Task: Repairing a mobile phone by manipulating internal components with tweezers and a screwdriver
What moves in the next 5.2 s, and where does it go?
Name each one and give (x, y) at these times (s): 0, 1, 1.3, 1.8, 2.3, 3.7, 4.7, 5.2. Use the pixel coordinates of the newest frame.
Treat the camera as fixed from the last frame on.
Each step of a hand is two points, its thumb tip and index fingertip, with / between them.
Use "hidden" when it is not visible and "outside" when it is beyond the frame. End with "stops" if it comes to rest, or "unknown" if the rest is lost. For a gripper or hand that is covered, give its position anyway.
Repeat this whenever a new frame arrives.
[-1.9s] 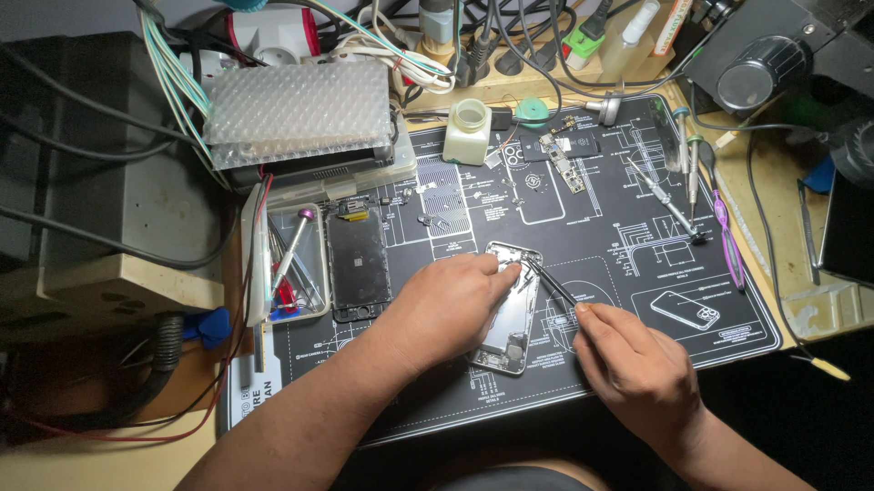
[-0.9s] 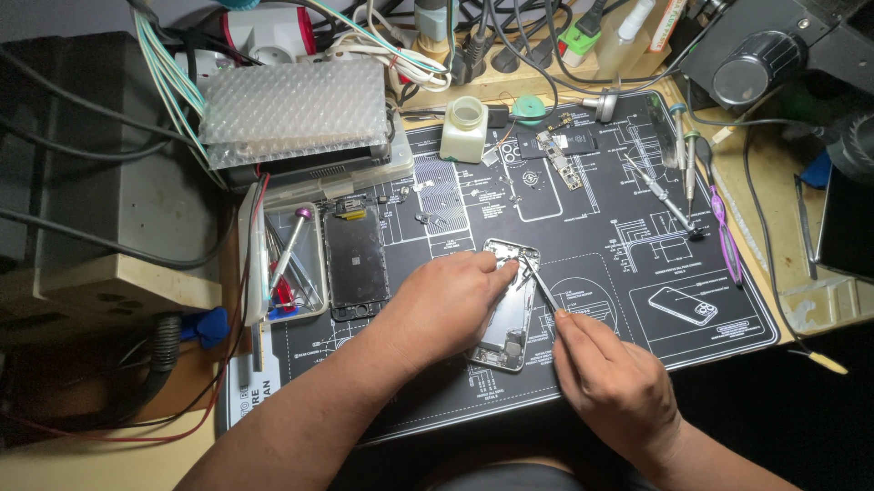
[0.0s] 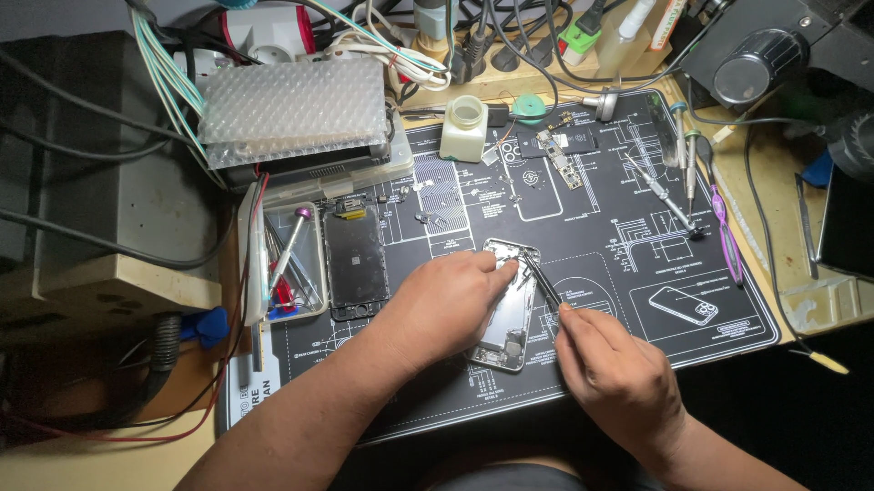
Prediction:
silver phone rear housing: (504, 304) (503, 304) (503, 305) (504, 304) (501, 305) (478, 303) stops
black tweezers: (557, 303) (554, 295) (564, 283) (572, 270) (621, 259) (592, 267) stops
small black flex cable: (524, 267) (524, 267) (524, 267) (524, 267) (524, 267) (524, 267) (528, 278) (530, 284)
left hand: (491, 308)/(506, 276) (491, 304)/(506, 276) (495, 312)/(506, 276) (495, 299)/(505, 269) (493, 267)/(485, 248) (497, 289)/(504, 265) (514, 301)/(505, 308) (523, 285)/(511, 284)
right hand: (568, 322)/(564, 309) (565, 321)/(558, 302) (579, 305)/(572, 288) (593, 294)/(586, 276) (652, 271)/(652, 261) (629, 272)/(628, 259) stops

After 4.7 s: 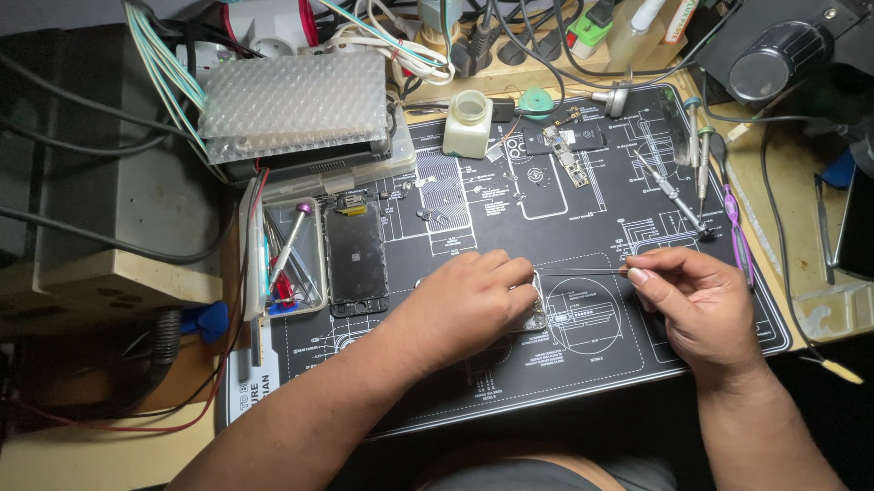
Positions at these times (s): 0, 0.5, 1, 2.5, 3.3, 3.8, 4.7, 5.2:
black tweezers: (598, 271) (600, 273) (598, 293) (578, 296) (579, 297) (575, 311) (607, 341) (589, 309)
left hand: (516, 301)/(506, 308) (525, 285)/(513, 283) (520, 280)/(511, 281) (521, 273)/(514, 274) (525, 270)/(517, 271) (519, 265)/(510, 269) (483, 261)/(478, 264) (478, 274)/(469, 273)
right hand: (636, 275)/(633, 262) (639, 275)/(638, 264) (629, 296)/(629, 286) (605, 298)/(595, 296) (603, 298)/(593, 296) (595, 309)/(599, 304) (580, 342)/(580, 324) (622, 325)/(591, 283)

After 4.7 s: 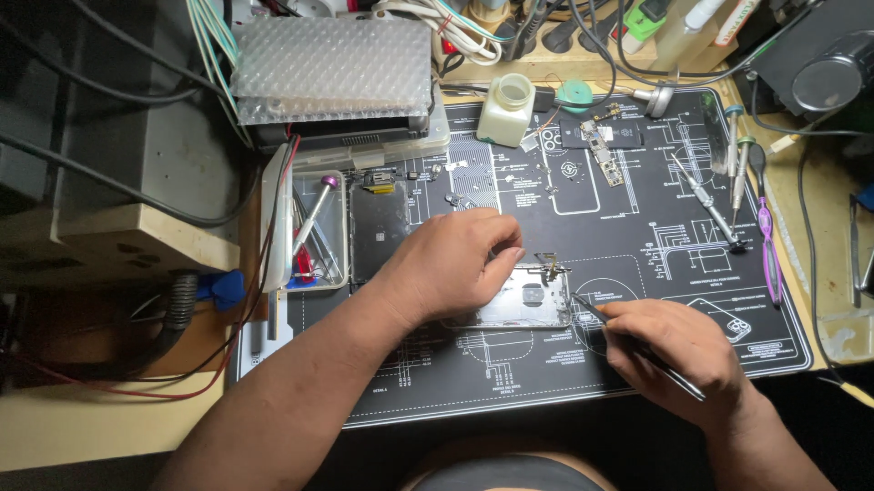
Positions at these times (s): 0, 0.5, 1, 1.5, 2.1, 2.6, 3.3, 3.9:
black tweezers: (636, 346) (617, 312) (602, 284) (596, 295) (593, 295) (595, 290) (597, 287) (657, 188)
small black flex cable: (549, 266) (549, 266) (549, 271) (550, 271) (550, 269) (553, 267) (556, 265) (613, 162)
right hand: (607, 345)/(609, 326) (646, 331)/(618, 286) (621, 297)/(606, 280) (602, 296)/(594, 289) (603, 296)/(597, 288) (603, 292)/(600, 284) (605, 295)/(601, 287) (668, 195)/(661, 186)

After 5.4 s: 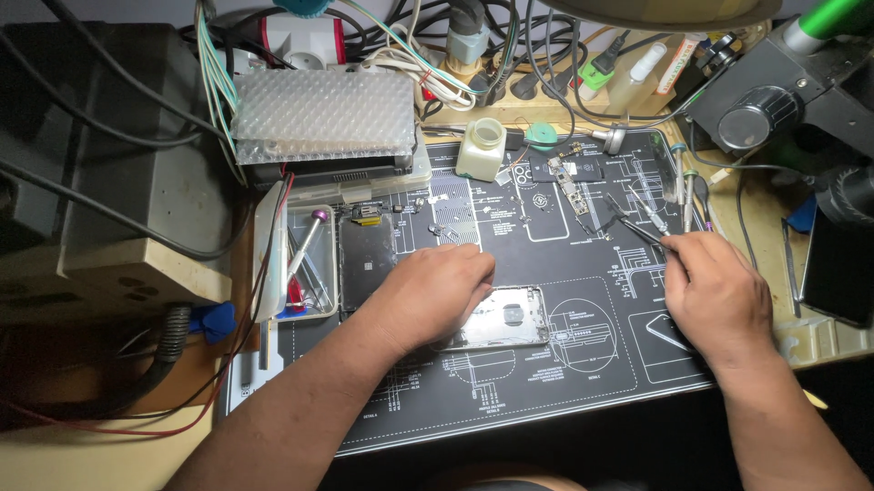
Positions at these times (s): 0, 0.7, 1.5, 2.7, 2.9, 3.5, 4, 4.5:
silver phone rear housing: (492, 318) (498, 297) (499, 294) (500, 297) (501, 297) (511, 306) (512, 303) (502, 321)
black tweezers: (661, 243) (607, 284) (607, 271) (600, 275) (602, 276) (606, 273) (611, 279) (611, 279)
silver precision screwdriver: (651, 213) (651, 213) (651, 213) (651, 213) (651, 213) (651, 213) (648, 213) (586, 308)
left hand: (489, 289)/(477, 287) (479, 262)/(472, 261) (438, 255)/(471, 240) (463, 280)/(446, 282) (465, 277)/(459, 276) (476, 288)/(468, 284) (500, 342)/(471, 300) (503, 369)/(454, 326)
right hand: (679, 258)/(666, 243) (614, 296)/(608, 277) (614, 280)/(605, 267) (599, 283)/(593, 270) (598, 281)/(592, 271) (598, 277)/(592, 266) (654, 229)/(660, 219) (586, 322)/(575, 298)

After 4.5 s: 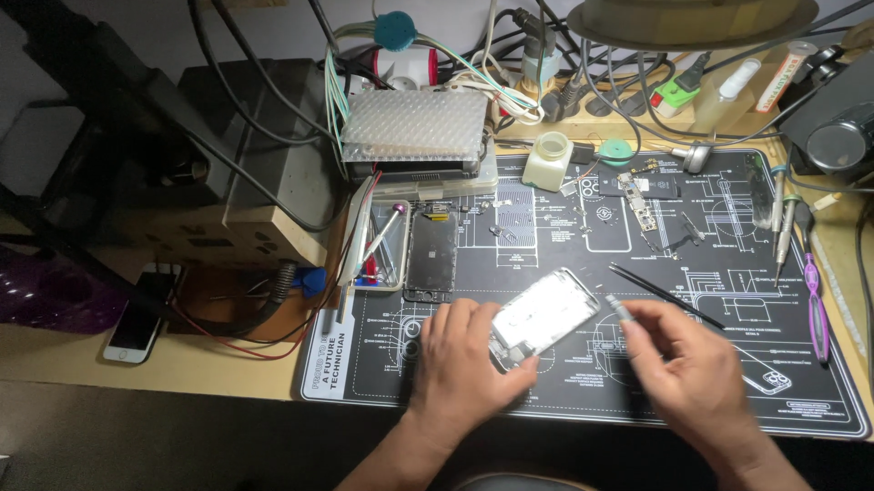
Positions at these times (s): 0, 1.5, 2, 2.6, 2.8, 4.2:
silver precision screwdriver: (628, 318) (555, 314) (555, 316) (550, 311) (544, 313) (543, 314)
right hand: (627, 332)/(622, 308) (560, 324)/(557, 316) (551, 324)/(553, 308) (553, 316)/(586, 335) (553, 320)/(580, 339) (548, 322)/(586, 340)

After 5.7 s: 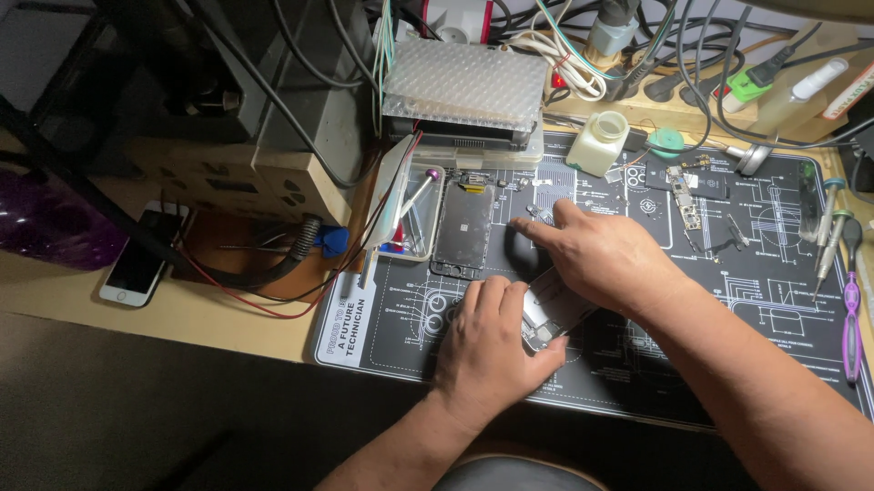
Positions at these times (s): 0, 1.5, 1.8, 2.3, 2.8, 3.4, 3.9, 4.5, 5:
right hand: (554, 247)/(519, 222) (575, 323)/(575, 309) stops

